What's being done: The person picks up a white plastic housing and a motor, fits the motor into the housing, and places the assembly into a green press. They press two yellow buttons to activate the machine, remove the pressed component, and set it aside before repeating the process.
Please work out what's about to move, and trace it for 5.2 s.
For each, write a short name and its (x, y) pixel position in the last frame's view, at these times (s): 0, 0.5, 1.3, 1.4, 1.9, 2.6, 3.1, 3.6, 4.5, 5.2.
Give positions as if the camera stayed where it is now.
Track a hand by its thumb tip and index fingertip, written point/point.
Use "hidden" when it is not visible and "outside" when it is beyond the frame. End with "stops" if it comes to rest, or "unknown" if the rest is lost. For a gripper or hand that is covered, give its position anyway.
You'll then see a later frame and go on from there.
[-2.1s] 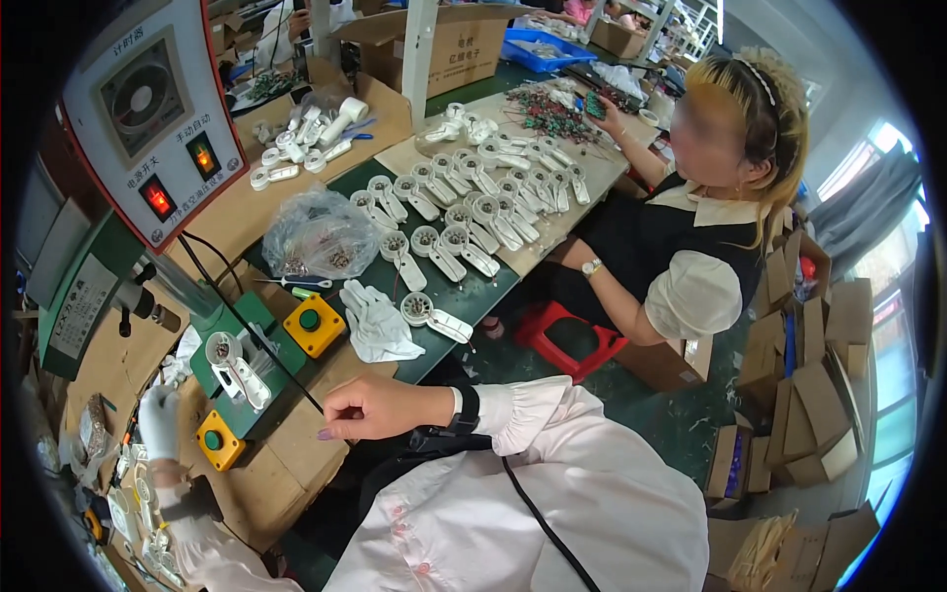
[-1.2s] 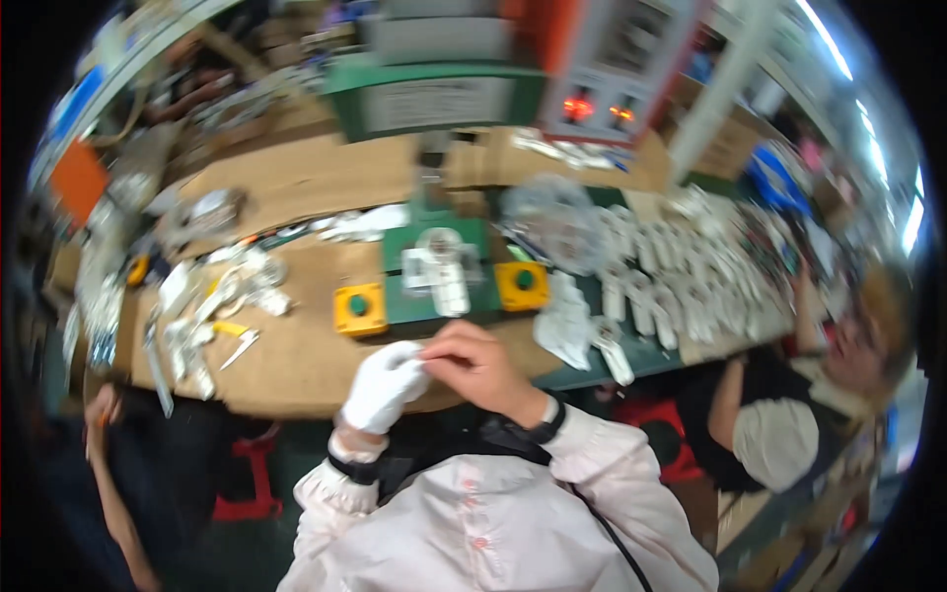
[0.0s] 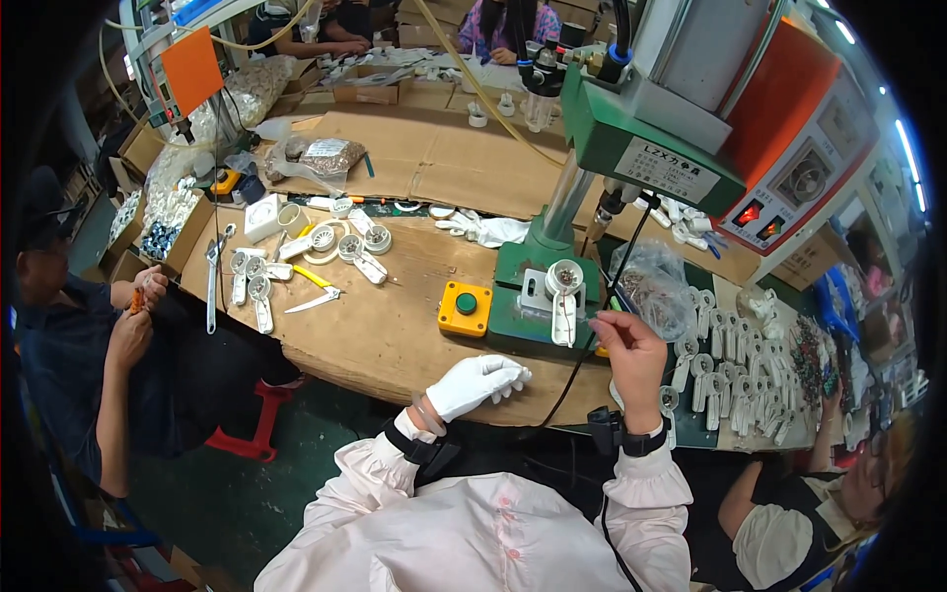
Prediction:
small metal pin: (587, 320) (586, 288) (565, 272) (564, 273) hidden hidden hidden hidden hidden hidden
left hand: (515, 372)/(525, 378) (512, 379)/(521, 380) (511, 385)/(520, 380) (511, 384)/(520, 380) (498, 376)/(508, 375) (509, 382)/(519, 380) (414, 357)/(412, 335) (538, 356)/(541, 325) (482, 338)/(474, 302) (449, 347)/(430, 314)
right hand: (598, 326)/(598, 312) (600, 296)/(596, 289) (571, 271)/(572, 267) (569, 273)/(570, 269) (564, 272)/(562, 268) (728, 388)/(741, 381) (621, 392)/(621, 388) (554, 360)/(570, 349) (605, 361)/(625, 345) (595, 402)/(605, 395)

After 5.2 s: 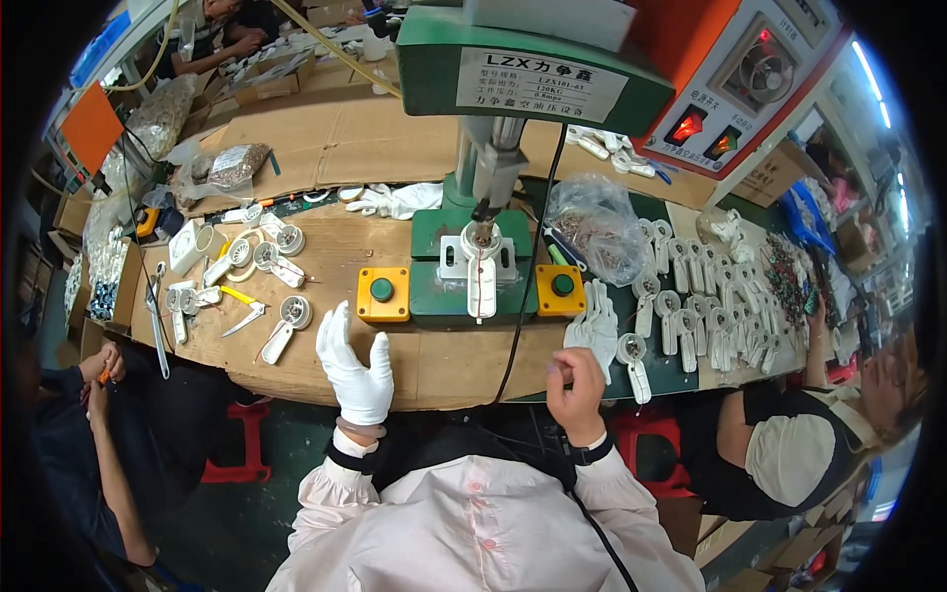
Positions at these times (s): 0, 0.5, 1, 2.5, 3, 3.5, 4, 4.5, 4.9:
white plastic fan housing: (481, 269) (481, 269) (481, 269) (441, 277) (381, 203) (414, 146) (398, 141) (396, 134) (396, 134)
left hand: (380, 337)/(349, 309) (375, 335)/(349, 308) (374, 338)/(348, 313) (378, 341)/(358, 316) (383, 339)/(362, 315) (395, 344)/(369, 319) (391, 349)/(368, 323) (380, 346)/(355, 323) (289, 332)/(253, 312)
right hand: (550, 365)/(559, 356) (527, 362)/(525, 354) (482, 322)/(459, 306) (459, 319)/(448, 324) (400, 237)/(391, 250) (423, 151)/(418, 153) (412, 151)/(418, 153) (347, 283)/(339, 277) (541, 385)/(539, 394)

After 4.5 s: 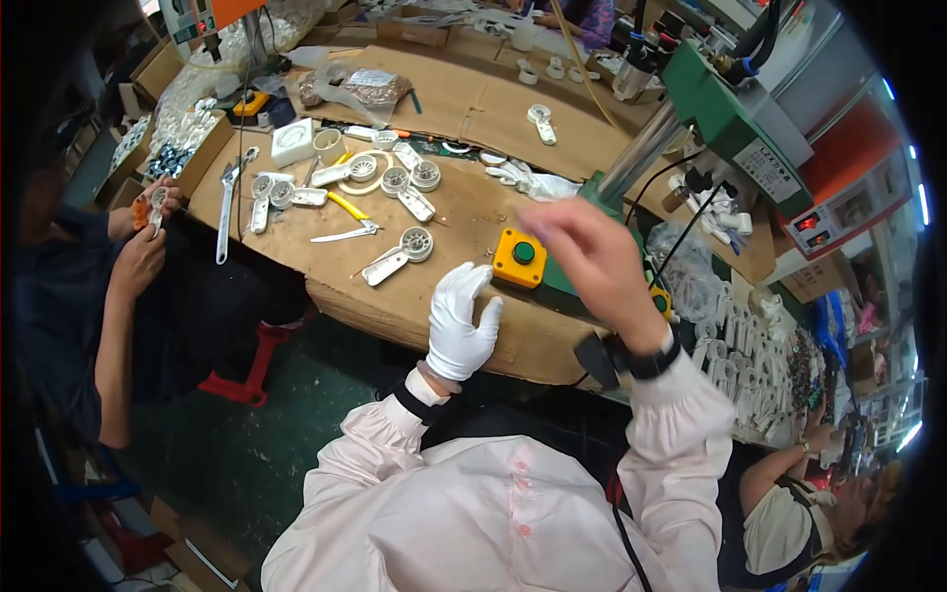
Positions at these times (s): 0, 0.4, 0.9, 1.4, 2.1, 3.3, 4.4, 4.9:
white plastic fan housing: (157, 207) (157, 207) (157, 207) (517, 314) (576, 331) (627, 266) (606, 267) (606, 267)
left hand: (493, 305)/(485, 274) (400, 261)/(375, 226) (415, 282)/(396, 247) (494, 328)/(485, 291) (540, 352)/(535, 315) (583, 339)/(578, 291) (536, 300)/(525, 249) (532, 299)/(520, 252)
right hand: (541, 232)/(529, 224) (632, 379)/(625, 388) (618, 378)/(609, 385) (539, 337)/(566, 286) (552, 335)/(589, 288) (616, 256)/(624, 212) (651, 330)/(662, 308) (645, 329)/(660, 307)

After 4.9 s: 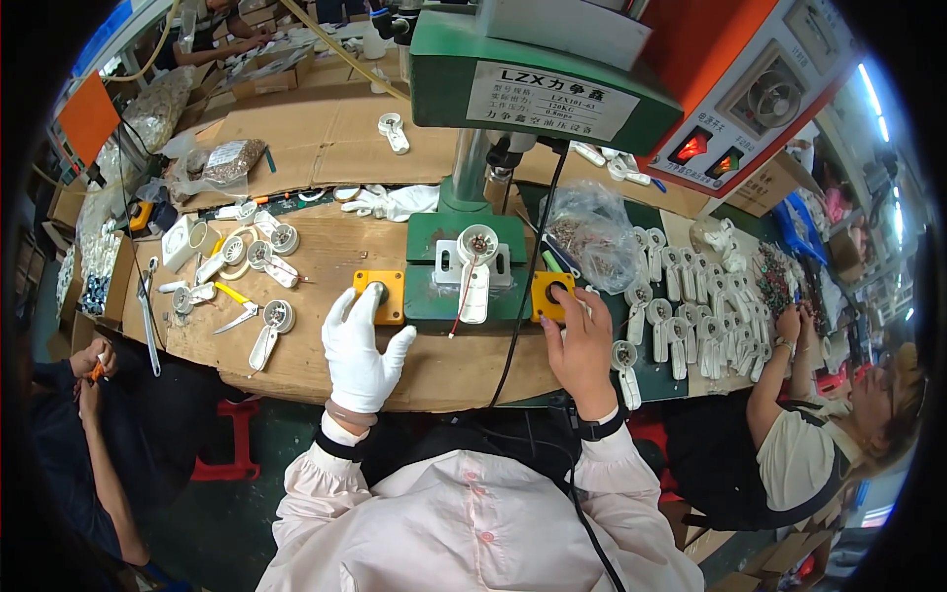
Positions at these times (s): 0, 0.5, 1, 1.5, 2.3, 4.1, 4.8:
left hand: (408, 332)/(374, 291) (408, 330)/(366, 285) (405, 336)/(366, 297) (365, 336)/(343, 310) (397, 350)/(372, 317) (419, 334)/(443, 328) (374, 344)/(371, 359)
right hand: (552, 320)/(562, 292) (556, 319)/(570, 289) (552, 329)/(562, 309) (528, 367)/(535, 376) (525, 365)/(534, 374) (546, 360)/(550, 363) (443, 318)/(438, 309)

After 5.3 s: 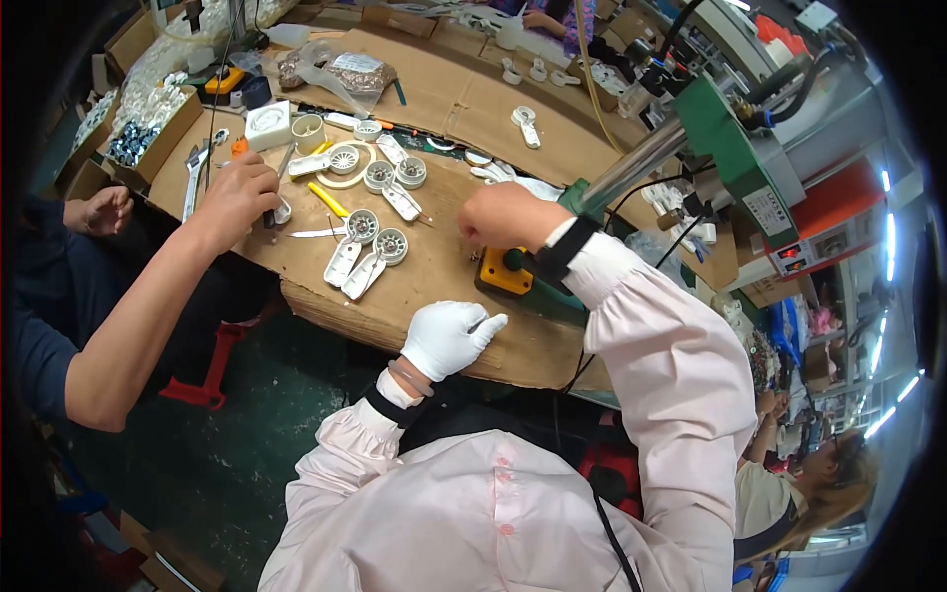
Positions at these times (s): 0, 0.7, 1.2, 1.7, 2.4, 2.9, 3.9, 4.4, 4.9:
small metal pin: hidden hidden hidden (637, 261) (601, 247) hidden hidden hidden hidden
left hand: (500, 321)/(478, 330) (503, 323)/(482, 332) (499, 322)/(478, 329) (489, 321)/(469, 327) (487, 319)/(470, 324) (485, 317)/(468, 321) (523, 297)/(517, 250) (480, 298)/(471, 261) (472, 299)/(471, 267)
right hand: (481, 232)/(478, 233) (467, 242)/(470, 242) (488, 247)/(471, 237) (639, 281)/(634, 275) (607, 248)/(608, 246) (635, 258)/(632, 245) (620, 322)/(641, 303) (594, 368)/(590, 367) (594, 369)/(590, 366)

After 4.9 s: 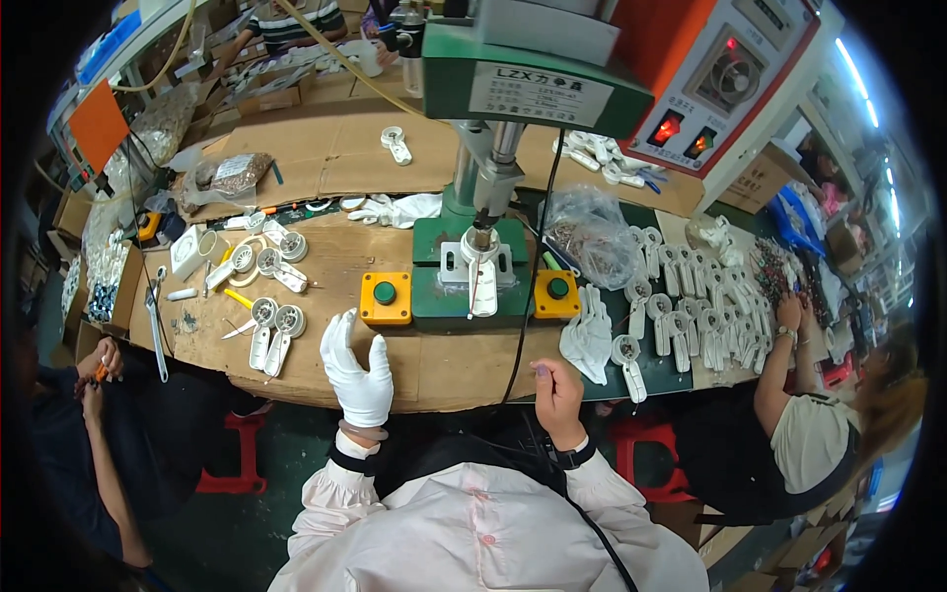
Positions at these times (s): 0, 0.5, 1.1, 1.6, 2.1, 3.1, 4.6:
white plastic fan housing: (482, 271) (482, 271) (484, 259) (482, 273) (498, 302) (529, 357) (411, 124)
left hand: (376, 342)/(353, 315) (444, 364)/(427, 325) (494, 301)/(504, 297) (482, 320)/(499, 308) unknown

